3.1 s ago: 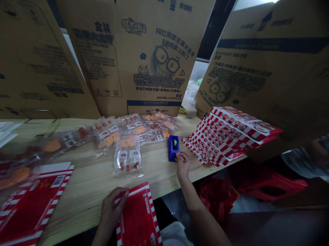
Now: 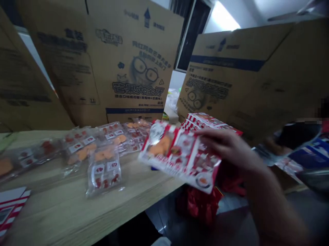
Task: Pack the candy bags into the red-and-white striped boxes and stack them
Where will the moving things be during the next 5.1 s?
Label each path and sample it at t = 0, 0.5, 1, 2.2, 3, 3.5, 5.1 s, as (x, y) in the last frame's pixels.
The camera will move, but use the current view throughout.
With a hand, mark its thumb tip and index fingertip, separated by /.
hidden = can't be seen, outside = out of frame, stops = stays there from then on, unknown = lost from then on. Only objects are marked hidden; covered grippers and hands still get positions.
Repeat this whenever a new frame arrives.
red-and-white striped box: (180, 156) (208, 126) stops
red-and-white striped box: (9, 208) outside outside (100, 232) outside outside outside

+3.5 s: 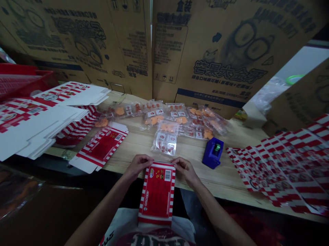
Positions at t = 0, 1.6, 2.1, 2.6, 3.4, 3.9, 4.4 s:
red-and-white striped box: (158, 193) (160, 195) (159, 192) (159, 194) (141, 191) (135, 205) (141, 162)
left hand: (153, 162)/(153, 162) (153, 164)/(154, 166) (154, 165)/(155, 165) (157, 166)/(156, 165) (163, 164)/(162, 166) (156, 173)/(158, 176) (117, 160)/(115, 159)
right hand: (174, 165)/(174, 166) (219, 158)/(219, 159) (217, 155)/(215, 158) (213, 165)/(210, 167) (161, 170)/(168, 172) (161, 176)/(161, 178) (176, 131)/(179, 134)

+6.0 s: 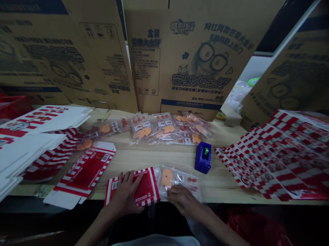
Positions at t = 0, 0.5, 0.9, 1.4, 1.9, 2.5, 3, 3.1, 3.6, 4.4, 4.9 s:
red-and-white striped box: (134, 189) (136, 187) (139, 186) (139, 187) (145, 182) (159, 210) (158, 216) (157, 218) (156, 221) (156, 225) (157, 208)
left hand: (138, 206)/(142, 174) (140, 203)/(142, 172) (145, 206)/(148, 172) (145, 207)/(148, 173) (154, 195)/(148, 167) (150, 191)/(145, 173) (149, 186)/(144, 191) (149, 186)/(143, 188) (147, 187)/(148, 190) (149, 188)/(149, 192) (152, 184)/(150, 189)
right hand: (171, 198)/(171, 203) (164, 165)/(160, 166) (162, 165)/(162, 160) (197, 180)/(196, 175) (174, 184)/(178, 182) (171, 184)/(171, 173) (169, 184)/(172, 190) (168, 182)/(172, 184) (165, 188)/(166, 187) (165, 190)/(163, 190) (209, 161)/(209, 163)

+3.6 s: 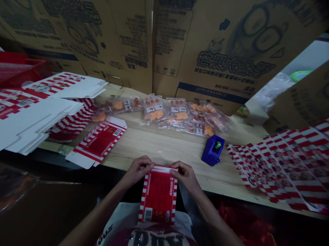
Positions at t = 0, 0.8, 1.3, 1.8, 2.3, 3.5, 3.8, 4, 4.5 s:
red-and-white striped box: (159, 195) (159, 199) (161, 186) (162, 185) (163, 197) (171, 199) (183, 176) (171, 175) (168, 176)
left hand: (154, 166)/(155, 169) (156, 167)/(155, 171) (159, 165)/(156, 168) (159, 164)/(156, 168) (164, 166)/(161, 171) (171, 184)/(169, 174) (175, 207)/(193, 211) (165, 197)/(176, 192) (158, 198)/(170, 189)
right hand: (171, 170)/(172, 170) (171, 172)/(169, 172) (220, 156)/(218, 157) (217, 160)/(214, 160) (214, 166)/(210, 168) (179, 171)/(180, 174) (187, 154)/(179, 164) (178, 167)/(175, 167) (177, 170)/(173, 168)

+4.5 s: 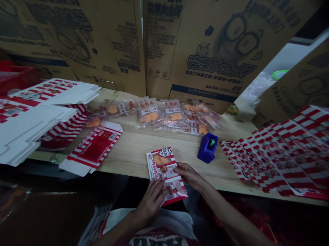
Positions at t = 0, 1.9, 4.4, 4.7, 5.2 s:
red-and-white striped box: (166, 176) outside hidden hidden hidden
red-and-white striped box: (94, 147) (94, 147) (95, 148) (103, 149) (150, 158)
right hand: (174, 169)/(171, 168) outside (182, 156)/(181, 145) (145, 169)/(144, 156) (162, 158)/(158, 147)

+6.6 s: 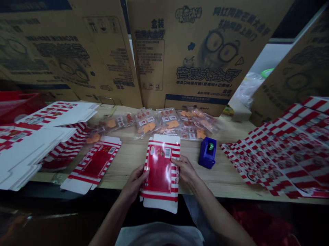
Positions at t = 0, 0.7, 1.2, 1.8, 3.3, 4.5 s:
red-and-white striped box: (161, 171) (163, 187) (159, 195) (160, 198) (160, 203) (165, 204)
left hand: (151, 171)/(154, 168) (153, 171)/(156, 173) (149, 170)/(146, 159) (151, 167)/(150, 164) (150, 172)/(149, 172) (157, 172)/(157, 169)
right hand: (170, 160)/(168, 158) (171, 171)/(168, 168) (171, 173)/(171, 162) (171, 167)/(171, 161) (203, 160)/(209, 157) unknown

